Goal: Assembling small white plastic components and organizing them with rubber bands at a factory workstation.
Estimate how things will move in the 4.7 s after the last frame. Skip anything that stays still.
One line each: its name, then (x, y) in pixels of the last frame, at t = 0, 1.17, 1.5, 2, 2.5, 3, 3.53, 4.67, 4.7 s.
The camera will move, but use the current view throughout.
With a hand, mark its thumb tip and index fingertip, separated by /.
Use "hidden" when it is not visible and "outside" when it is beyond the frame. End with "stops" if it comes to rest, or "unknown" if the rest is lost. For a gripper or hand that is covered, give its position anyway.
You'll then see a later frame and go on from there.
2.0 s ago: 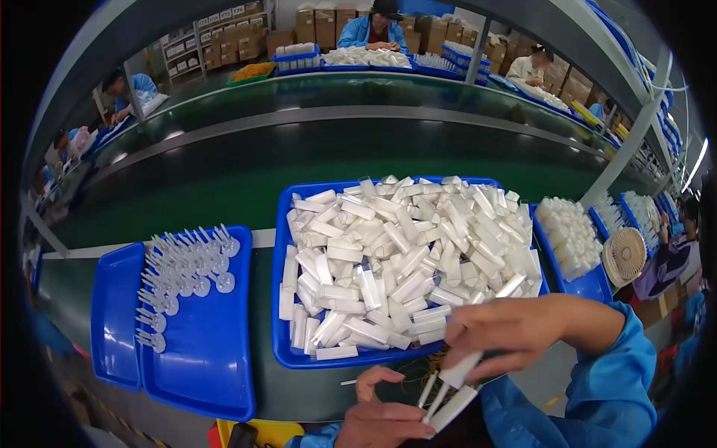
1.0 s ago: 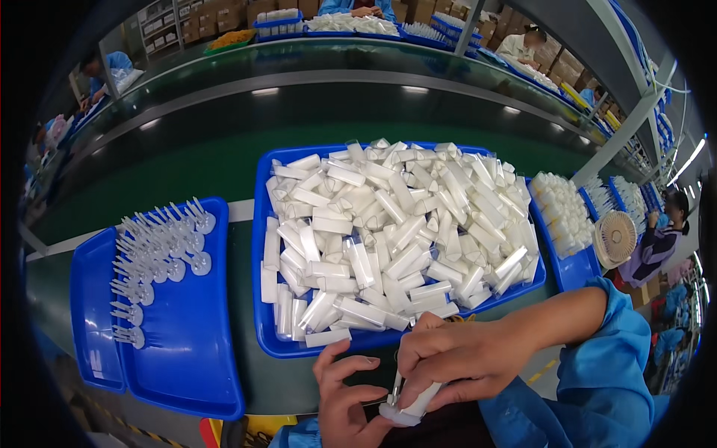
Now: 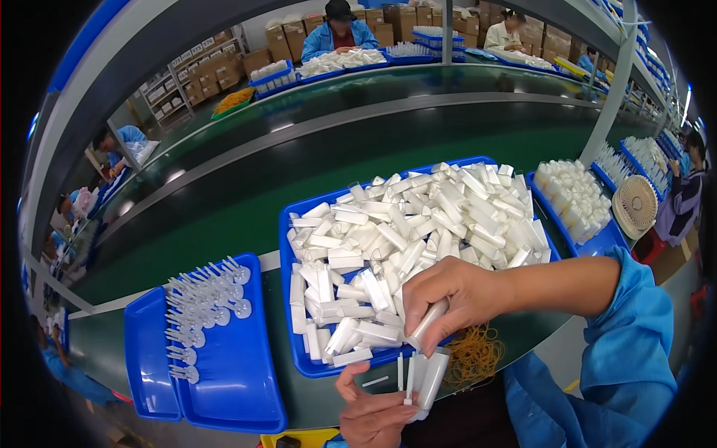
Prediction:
white pronged base with wedge pieces: (421, 388) (431, 393) (368, 367) (389, 374) (434, 373) (469, 390) (469, 420) (376, 419) (376, 416)
white wedge piece: (427, 325) (441, 374) hidden hidden hidden hidden hidden hidden hidden
white wedge piece: hidden hidden hidden (367, 291) (433, 321) (484, 360) (476, 420) hidden hidden
left hand: (411, 401)/(401, 414) (429, 402)/(411, 396) (374, 393)/(360, 391) (391, 395)/(387, 393) (432, 397)/(428, 392) (451, 416)/(460, 421) (466, 435)/(435, 382) (409, 417)/(391, 408) (408, 413)/(389, 402)
right hand: (428, 356)/(416, 336) (432, 392)/(432, 381) (343, 299)/(319, 296) (386, 298)/(373, 300) (447, 334)/(425, 340) (497, 363)/(472, 371) (493, 426)/(452, 418) (431, 378)/(422, 373) (431, 378)/(422, 373)

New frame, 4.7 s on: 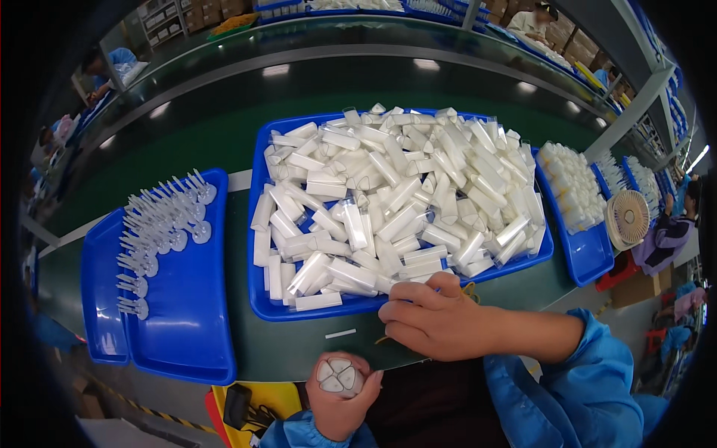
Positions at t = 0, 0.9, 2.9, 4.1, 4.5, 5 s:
white pronged base with wedge pieces: (338, 376) (414, 385) (600, 219) hidden hidden hidden
white pronged base with wedge pieces: hidden hidden hidden (301, 346) (414, 342) (422, 341)
yellow rubber band: (382, 339) (424, 361) hidden hidden hidden hidden
left hand: (375, 378)/(355, 362) (417, 382)/(369, 319) (159, 280)/(149, 258) (299, 362)/(277, 344) (412, 362)/(411, 353) (420, 363)/(420, 354)
right hand: (406, 340)/(398, 333) (507, 402)/(476, 404) (605, 213)/(616, 210) (436, 181)/(439, 170) (451, 258)/(417, 221) (456, 258)/(442, 246)

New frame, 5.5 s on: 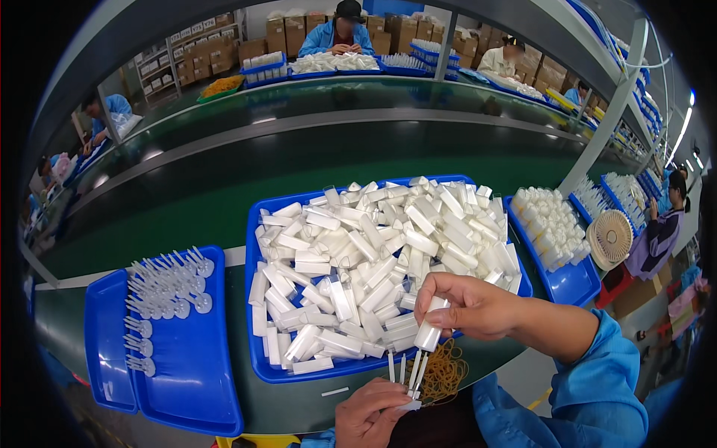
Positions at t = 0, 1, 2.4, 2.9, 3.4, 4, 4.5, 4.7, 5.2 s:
white pronged base with wedge pieces: (408, 388) (406, 403) (411, 379) (342, 380) (349, 377) (382, 368) (408, 392) (417, 402) (406, 423)
white wedge piece: (431, 325) (418, 389) (426, 374) hidden hidden hidden hidden hidden hidden
white wedge piece: hidden hidden hidden hidden (331, 286) (368, 322) (406, 365) (419, 380) (409, 414)
left hand: (407, 405)/(406, 399) (400, 411)/(385, 405) (402, 405)/(404, 406) (354, 408)/(339, 404) (365, 400)/(359, 397) (383, 397)/(385, 393) (397, 423)/(410, 420) (403, 433)/(422, 432) (401, 428)/(388, 425)
right hand: (431, 319)/(421, 311) (421, 391)/(401, 371) (409, 340)/(412, 332) (357, 336)/(330, 322) (354, 291)/(344, 288) (353, 298)/(350, 305) (403, 355)/(403, 348) (416, 368)/(416, 364) (405, 413)/(390, 394)

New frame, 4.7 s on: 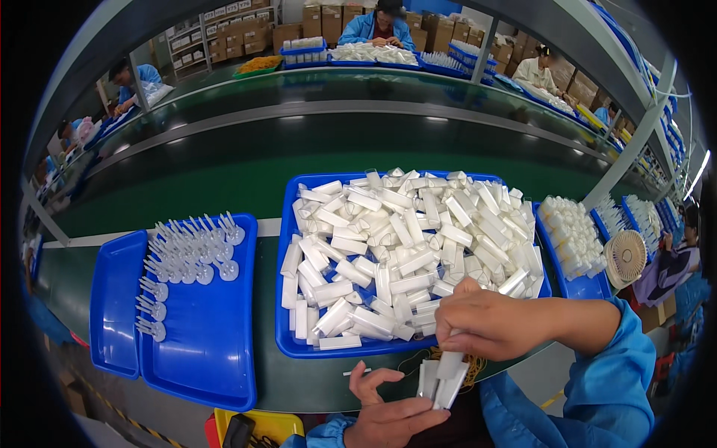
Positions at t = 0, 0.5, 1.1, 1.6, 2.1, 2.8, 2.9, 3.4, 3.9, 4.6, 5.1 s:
white pronged base with wedge pieces: (439, 388) (430, 406) (413, 373) (431, 378) (456, 390) (457, 401) (456, 402) (448, 407) (435, 428) (399, 392) (427, 399)
white wedge piece: (450, 362) (437, 396) hidden hidden hidden hidden hidden hidden hidden hidden hidden
white wedge piece: hidden hidden (415, 297) (440, 333) (472, 365) (468, 389) (466, 392) hidden hidden hidden hidden
yellow rubber band: hidden hidden hidden hidden hidden hidden hidden hidden hidden (465, 356) (444, 353)
left hand: (421, 418)/(441, 418) (423, 412)/(411, 408) (416, 398)/(410, 394) (433, 405)/(432, 397) (447, 416)/(452, 417) (452, 424)/(437, 425) (453, 425)/(437, 421) (444, 404)/(430, 365) (460, 437)/(455, 423) (439, 399)/(427, 387) (439, 404)/(389, 342)
right hand: (449, 349)/(449, 345) (433, 394)/(421, 374) (420, 299)/(403, 285) (437, 331)/(430, 323) (464, 360)/(464, 349) (461, 390)/(461, 381) (459, 395)/(459, 387) (449, 439)/(442, 389) (473, 435)/(460, 399) (472, 343)/(480, 337) (529, 348)/(476, 362)

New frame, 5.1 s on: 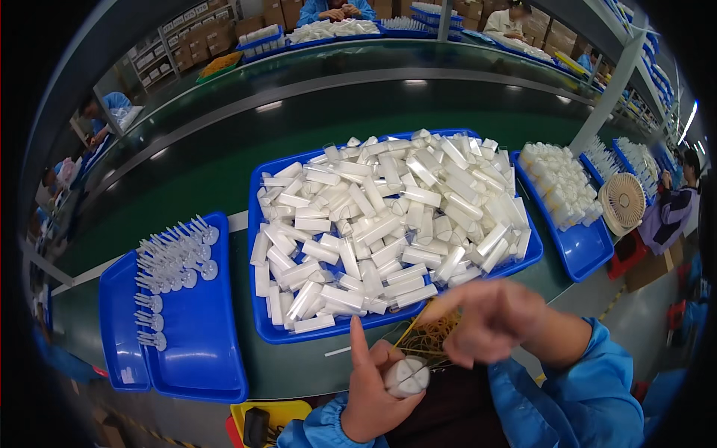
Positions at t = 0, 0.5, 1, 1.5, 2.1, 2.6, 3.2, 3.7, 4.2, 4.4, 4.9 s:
white pronged base with wedge pieces: (407, 377) (410, 390) (447, 369) (456, 370) (579, 226) hidden hidden hidden hidden hidden hidden
white pronged base: (157, 340) (157, 340) (157, 340) (157, 340) (157, 340) (157, 343) (191, 338) (373, 379) (393, 379) (397, 389) (411, 396)
white wedge piece: hidden hidden hidden hidden hidden hidden hidden (371, 293) (419, 315) (425, 330) (430, 349)
yellow rubber band: (412, 328) (431, 364) (434, 363) (450, 364) hidden hidden hidden hidden hidden hidden hidden
left hand: (424, 381)/(358, 320) (436, 379)/(341, 328) (448, 400)/(386, 311) (463, 389)/(399, 316) (312, 409)/(304, 383) (176, 354)/(168, 341) (179, 346)/(174, 342) (365, 391)/(359, 384) (387, 391)/(379, 384) (392, 398)/(391, 393) (401, 405)/(407, 408)
right hand: (502, 322)/(440, 339) (467, 366)/(430, 345) (453, 396)/(448, 368) (458, 402)/(453, 377) (575, 229)/(585, 218) (580, 231)/(589, 209) (369, 262)/(354, 262) (387, 281)/(365, 278) (428, 329)/(389, 329) (432, 343)/(401, 343) (437, 360)/(414, 362)

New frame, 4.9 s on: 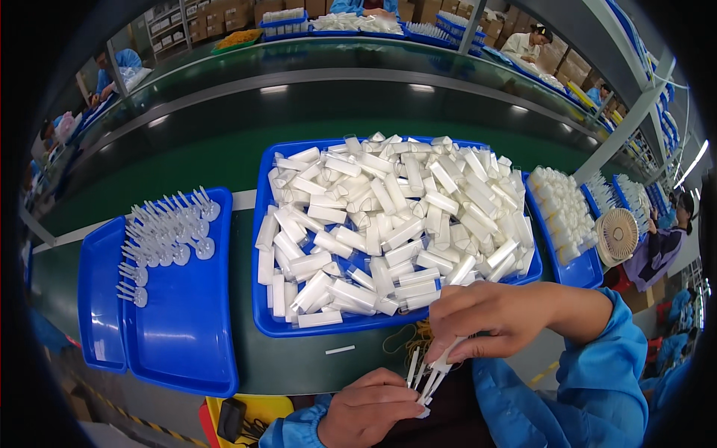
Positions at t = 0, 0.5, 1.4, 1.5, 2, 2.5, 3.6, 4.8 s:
white pronged base: (421, 399) (393, 402) (352, 387) (355, 386) (309, 393) (366, 388) (369, 380) (299, 381)
white wedge piece: (450, 352) (411, 378) (376, 353) (375, 355) (313, 345) (382, 337) (392, 338) hidden
white wedge piece: hidden hidden hidden hidden hidden (367, 259) (387, 290) (306, 339)
left hand: (407, 408)/(416, 410) (394, 392)/(381, 380) (368, 385)/(354, 367) (370, 384)/(356, 367) (321, 385)/(300, 380) (368, 379)/(368, 377) (374, 379)/(384, 377) (321, 371)/(300, 369)
right hand: (456, 363)/(434, 364) (419, 388)/(400, 386) (371, 365)/(345, 347) (371, 366)/(344, 348) (343, 282)/(337, 251) (359, 250)/(346, 226) (373, 297)/(346, 271) (301, 283)/(299, 253)

